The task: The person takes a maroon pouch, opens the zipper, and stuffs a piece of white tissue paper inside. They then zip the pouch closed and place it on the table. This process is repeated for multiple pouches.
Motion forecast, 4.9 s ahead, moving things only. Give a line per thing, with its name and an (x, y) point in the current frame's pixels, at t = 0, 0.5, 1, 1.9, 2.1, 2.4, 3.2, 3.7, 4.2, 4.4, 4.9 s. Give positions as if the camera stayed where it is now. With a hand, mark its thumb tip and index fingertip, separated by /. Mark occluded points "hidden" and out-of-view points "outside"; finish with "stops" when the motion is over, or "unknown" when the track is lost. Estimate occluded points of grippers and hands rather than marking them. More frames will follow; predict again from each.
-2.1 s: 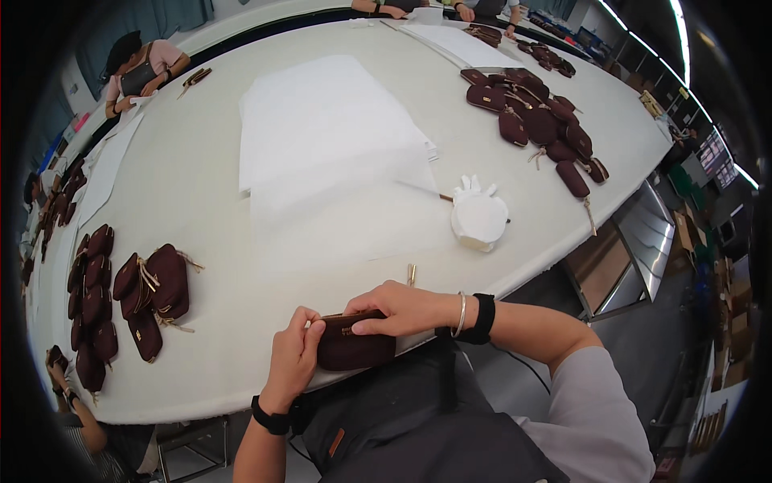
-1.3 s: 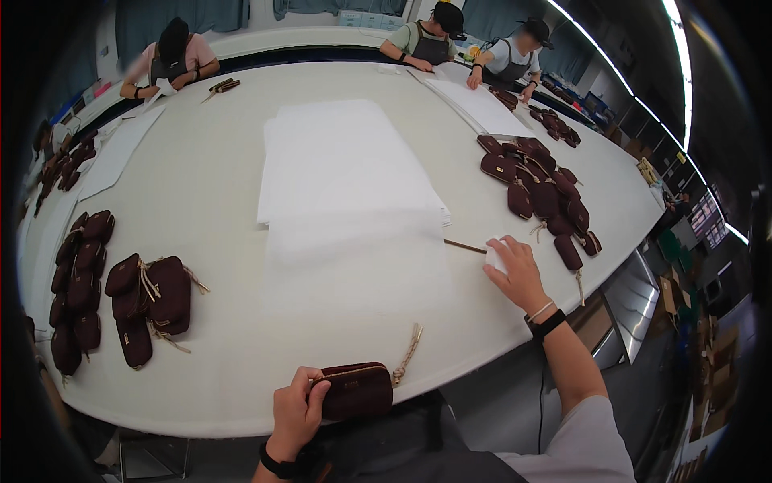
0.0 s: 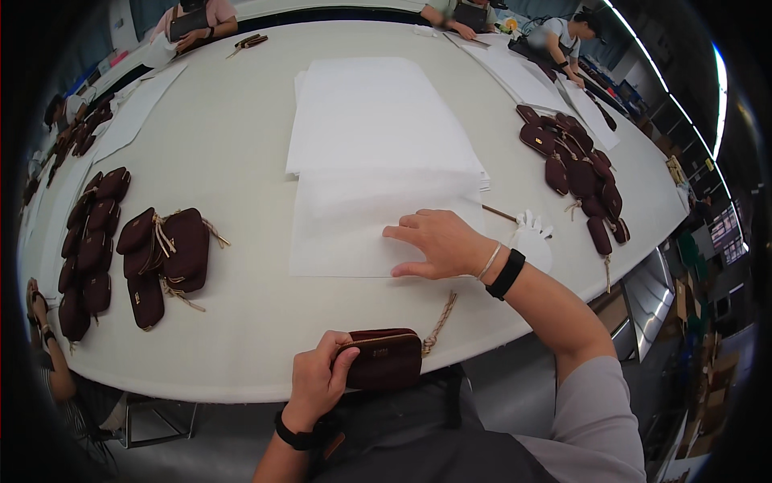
maroon zippered pouch: (382, 360) (384, 358) (381, 356) (380, 358) (385, 362) hidden hidden hidden hidden (380, 414) (396, 429)
white tissue paper sheet: (384, 223) (388, 223) (399, 190) (395, 245) (396, 240) (316, 292) (330, 313) (359, 327) (389, 331) (405, 326) (425, 336)
left hand: (357, 347)/(349, 344) (356, 343)/(348, 341) (358, 341)/(348, 336) (368, 353)/(356, 339) (367, 373)/(363, 360) (366, 384)/(371, 377) (383, 414)/(384, 390) (381, 412)/(381, 391) (383, 407)/(388, 400) (388, 410)/(397, 405) (403, 429)/(417, 427)
right hand: (403, 263)/(395, 236) (401, 254)/(396, 242) (415, 220)/(424, 204) (409, 270)/(408, 240) (423, 264)/(418, 256) (382, 340)/(373, 332) (390, 352)/(369, 340) (419, 372)/(374, 361) (412, 398)/(384, 396) (412, 419)/(395, 418) (434, 429)/(429, 428)

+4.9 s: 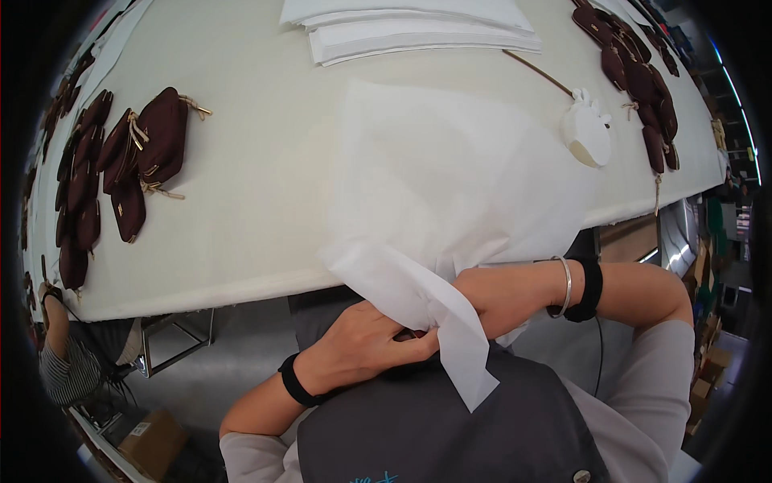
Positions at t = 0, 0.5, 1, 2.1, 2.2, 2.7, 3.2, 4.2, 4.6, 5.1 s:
maroon zippered pouch: (410, 336) (428, 357) hidden (463, 361) (461, 369) (439, 306) (397, 287) (398, 233) (394, 225) (386, 273)
white tissue paper sheet: (456, 211) (487, 228) (478, 220) (481, 252) (512, 262) (536, 212) (491, 180) (380, 85) (324, 127) (313, 168)
left hand: (418, 336)/(437, 337) (431, 346)/(457, 352) (425, 349)/(436, 337) (451, 361)/(444, 348) (462, 368)/(457, 351) (424, 356)/(422, 286) (417, 301)/(392, 221) (399, 239)/(414, 175) (405, 242)/(393, 162) (386, 278)/(376, 225)
right hand: (457, 339)/(451, 336) (459, 364)/(463, 358) (442, 351)/(421, 338) (480, 396)/(468, 366) (476, 406)/(483, 367) (451, 335)/(468, 339) (412, 337)/(413, 307) (397, 250)/(381, 225) (464, 212)/(461, 178) (419, 245)/(411, 215)

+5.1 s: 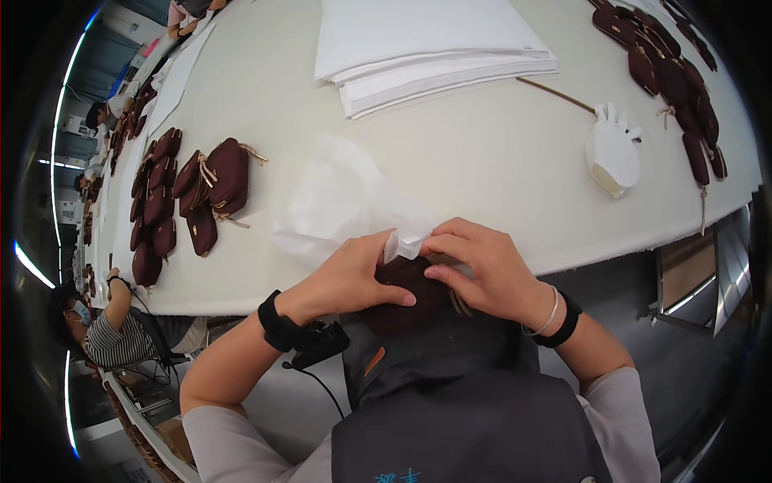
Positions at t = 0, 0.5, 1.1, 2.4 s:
maroon zippered pouch: (408, 296) (418, 344) (427, 358) (457, 246)
white tissue paper sheet: (347, 208) (355, 257) (373, 263) (514, 151)
left hand: (410, 301)/(408, 254) (409, 297)/(420, 316) (417, 354)/(425, 343) (426, 195)/(436, 162)
right hand: (435, 273)/(426, 247) (434, 332)/(428, 308) (444, 350)/(446, 336) (494, 250)/(499, 240)

